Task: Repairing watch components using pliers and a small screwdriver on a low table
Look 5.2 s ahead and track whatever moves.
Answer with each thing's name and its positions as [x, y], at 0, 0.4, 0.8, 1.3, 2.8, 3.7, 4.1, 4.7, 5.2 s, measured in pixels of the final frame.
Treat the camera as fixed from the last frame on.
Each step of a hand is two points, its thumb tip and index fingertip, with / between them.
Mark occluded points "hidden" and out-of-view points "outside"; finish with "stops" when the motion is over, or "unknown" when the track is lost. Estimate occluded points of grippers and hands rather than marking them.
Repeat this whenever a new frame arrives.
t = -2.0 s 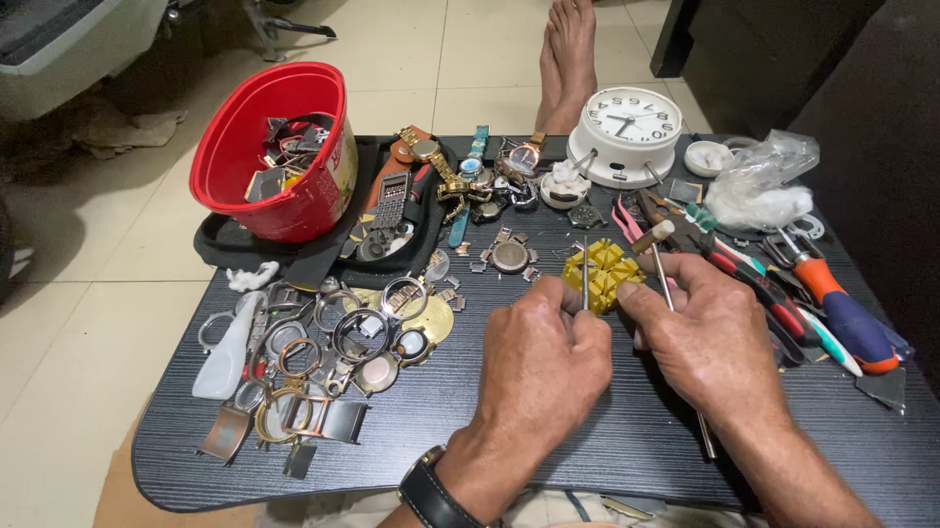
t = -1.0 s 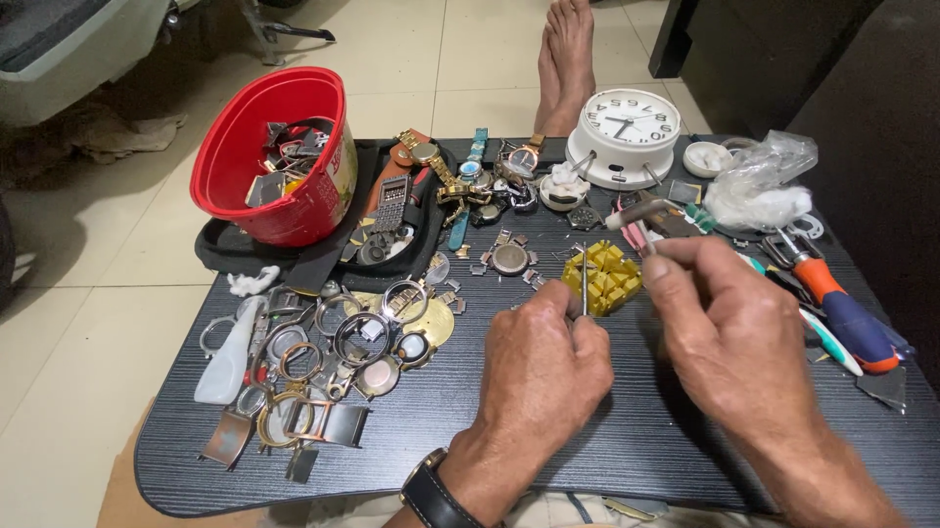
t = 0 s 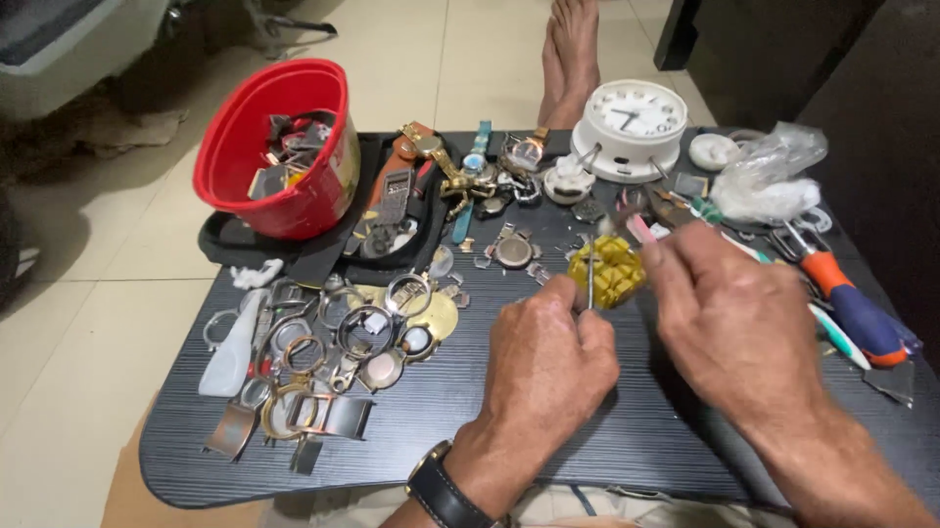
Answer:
small watchmaker's hammer: [646, 229] [650, 199] [623, 260] [649, 190] [672, 269] [656, 269] [652, 266] stops
thin steel pin punch: [590, 277] [591, 277] [594, 278] [589, 277] [589, 272] [581, 206] [590, 225] [587, 229] [579, 234]
left hand: [580, 321]/[584, 314] [579, 322]/[587, 327] [580, 324]/[579, 332] [577, 323]/[589, 323] [580, 315]/[582, 313] [568, 265]/[569, 262] [575, 260]/[556, 253] [577, 254]/[562, 259] [577, 254]/[576, 261]
right hand: [663, 254]/[671, 279] [664, 235]/[659, 246] [637, 286]/[639, 294] [668, 214]/[661, 238] [612, 288]/[650, 250] [597, 297]/[635, 256] [601, 293]/[631, 262] [597, 289]/[630, 266] [600, 291]/[640, 260]

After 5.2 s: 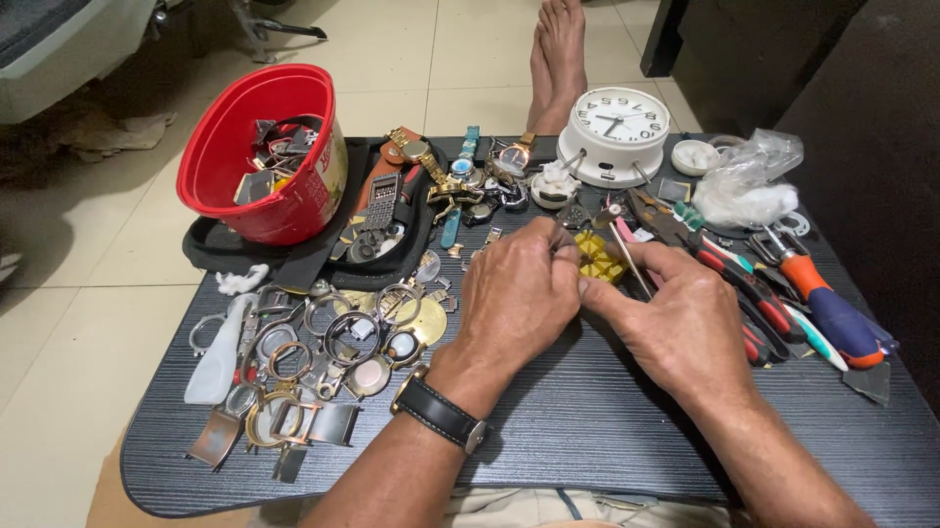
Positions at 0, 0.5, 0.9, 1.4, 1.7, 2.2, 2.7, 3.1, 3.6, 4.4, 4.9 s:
small watchmaker's hammer: [633, 268] [638, 266] [638, 263] [634, 262] [662, 247] [642, 248] [639, 250] [648, 266] [652, 272] [658, 281] [657, 282]
thin steel pin punch: [558, 235] [541, 244] stops
short metal watch band section: hidden hidden hidden hidden hidden hidden [606, 287] [611, 284] [616, 286] [613, 266] [608, 267]
left hand: [563, 256]/[562, 263] [524, 273]/[520, 264] [573, 265]/[577, 250] [579, 228]/[580, 227] [592, 253]/[579, 257] [596, 274]/[601, 275] [590, 270]/[593, 270] [598, 279]/[603, 283] [603, 283]/[603, 291] [590, 270]/[602, 299] [593, 287]/[600, 307]
right hand: [586, 292]/[625, 261] [609, 283]/[610, 265] [605, 283]/[608, 267] [595, 282]/[605, 261] [634, 248]/[625, 252] [633, 262]/[622, 279] [629, 265]/[617, 278] [636, 269]/[623, 280] [636, 275]/[627, 285] [641, 258]/[632, 271] [633, 261]/[627, 276]

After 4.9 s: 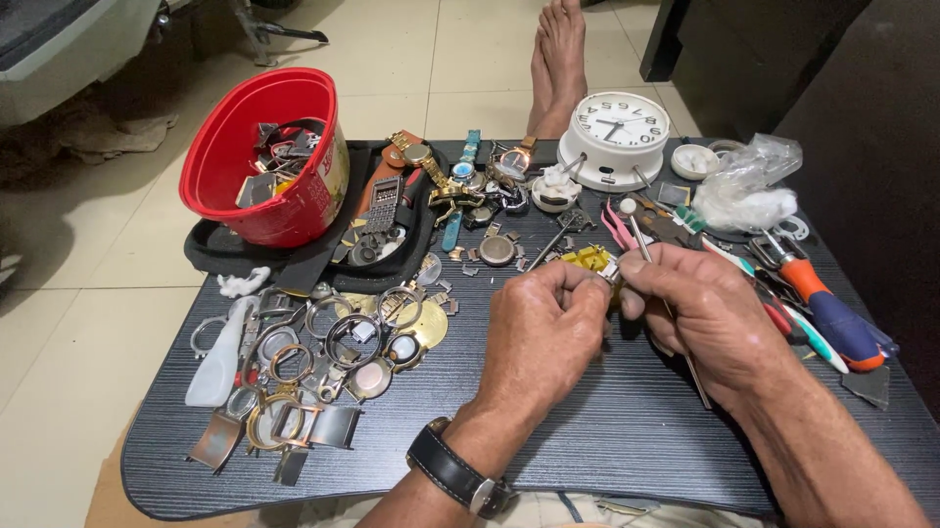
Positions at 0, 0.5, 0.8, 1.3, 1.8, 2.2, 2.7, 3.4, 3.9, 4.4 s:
small watchmaker's hammer: [658, 285] [660, 284] [657, 284] [603, 272] [591, 271] [602, 269] [616, 273] [626, 280] [628, 280] [616, 287]
short metal watch band section: [609, 270] [615, 268] [613, 269] hidden hidden hidden [533, 283] [546, 291] stops
left hand: [595, 289]/[602, 309] [592, 292]/[599, 305] [596, 287]/[603, 305] [568, 301]/[574, 318] [545, 295]/[545, 321] [554, 288]/[554, 302] [517, 281]/[524, 299] [537, 319]/[528, 309] [527, 285]/[526, 269] [514, 259]/[508, 256]
right hand: [634, 264]/[628, 279] [635, 259]/[632, 277] [634, 262]/[626, 280] [584, 290]/[579, 305] [573, 295]/[564, 310] [587, 289]/[580, 310] [594, 285]/[592, 303] [583, 290]/[583, 264] [587, 288]/[587, 269] [575, 312]/[573, 311]

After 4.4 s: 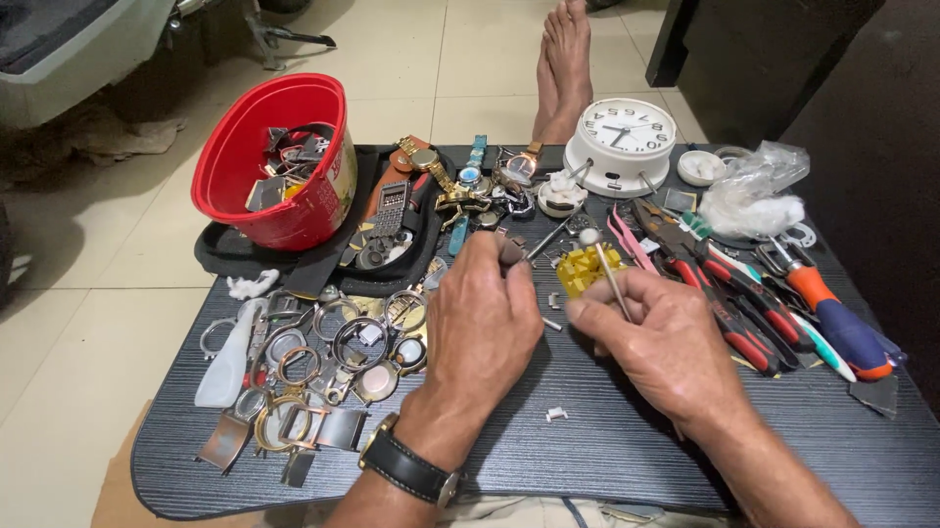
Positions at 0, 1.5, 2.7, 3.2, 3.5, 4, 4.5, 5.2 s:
small watchmaker's hammer: [618, 293] [653, 293] [646, 293] [642, 294] [644, 295] [643, 294] [644, 294] [648, 288]
left hand: [517, 266]/[511, 263] [572, 275]/[570, 276] [574, 275]/[580, 277] [573, 278]/[575, 276] [556, 272]/[562, 274] [572, 281]/[571, 281] [560, 283]/[571, 282] [555, 293]/[561, 286]
right hand: [578, 318]/[576, 317] [611, 287]/[610, 286] [601, 293]/[614, 298] [598, 297]/[609, 301] [598, 298]/[609, 303] [599, 297]/[611, 303] [600, 297]/[612, 303] [585, 285]/[611, 288]

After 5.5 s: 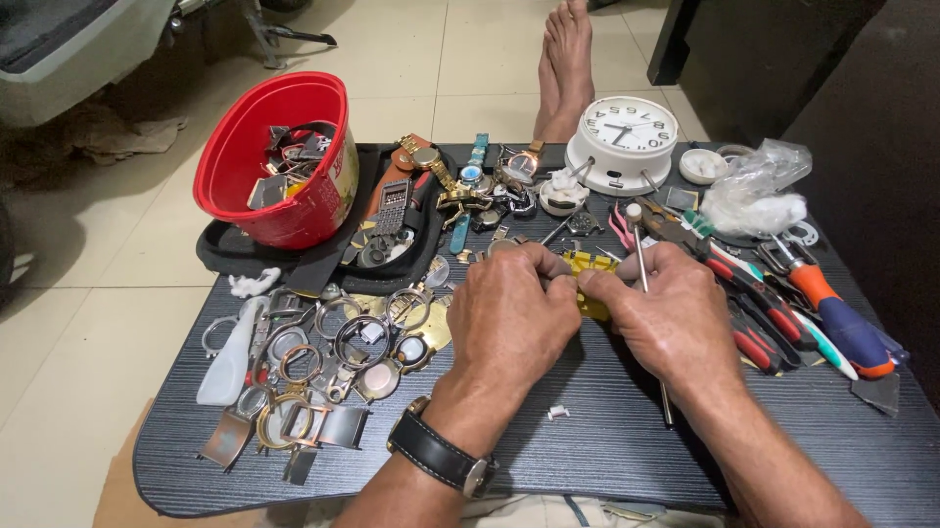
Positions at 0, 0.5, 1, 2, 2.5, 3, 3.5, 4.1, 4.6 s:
thin steel pin punch: [555, 232] [555, 232] [563, 224] hidden hidden [563, 255] hidden hidden hidden
left hand: [561, 291]/[564, 286] [557, 289]/[566, 287] [540, 245]/[548, 248] [555, 266]/[559, 265] [556, 279]/[558, 283] [534, 263]/[547, 266] [556, 284]/[562, 274] [563, 287]/[571, 279] [572, 286]/[578, 275]
right hand: [587, 282]/[616, 287] [583, 281]/[610, 288] [594, 285]/[609, 286] [600, 288]/[610, 286] [596, 294]/[613, 267] [598, 297]/[613, 264] [595, 294]/[593, 272] [601, 291]/[588, 264] [598, 299]/[593, 270]

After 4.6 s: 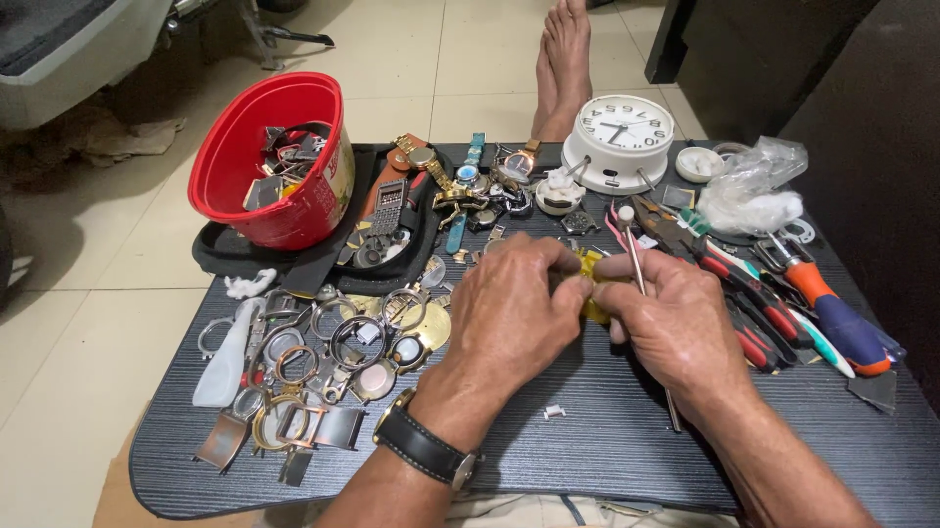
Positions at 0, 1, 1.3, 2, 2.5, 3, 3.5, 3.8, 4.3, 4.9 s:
left hand: [570, 286]/[576, 274] [569, 276]/[576, 274] [569, 279]/[577, 277] [575, 283]/[585, 272] [569, 284]/[578, 278] [565, 280]/[577, 274] [564, 279]/[579, 274] [565, 280]/[576, 283] [565, 278]/[574, 279] [551, 262]/[561, 260]
right hand: [596, 298]/[591, 270] [592, 280]/[590, 261] [593, 289]/[593, 265] [592, 285]/[595, 260] [595, 286]/[594, 262] [594, 285]/[593, 264] [595, 279]/[596, 264] [588, 276]/[590, 267] stops

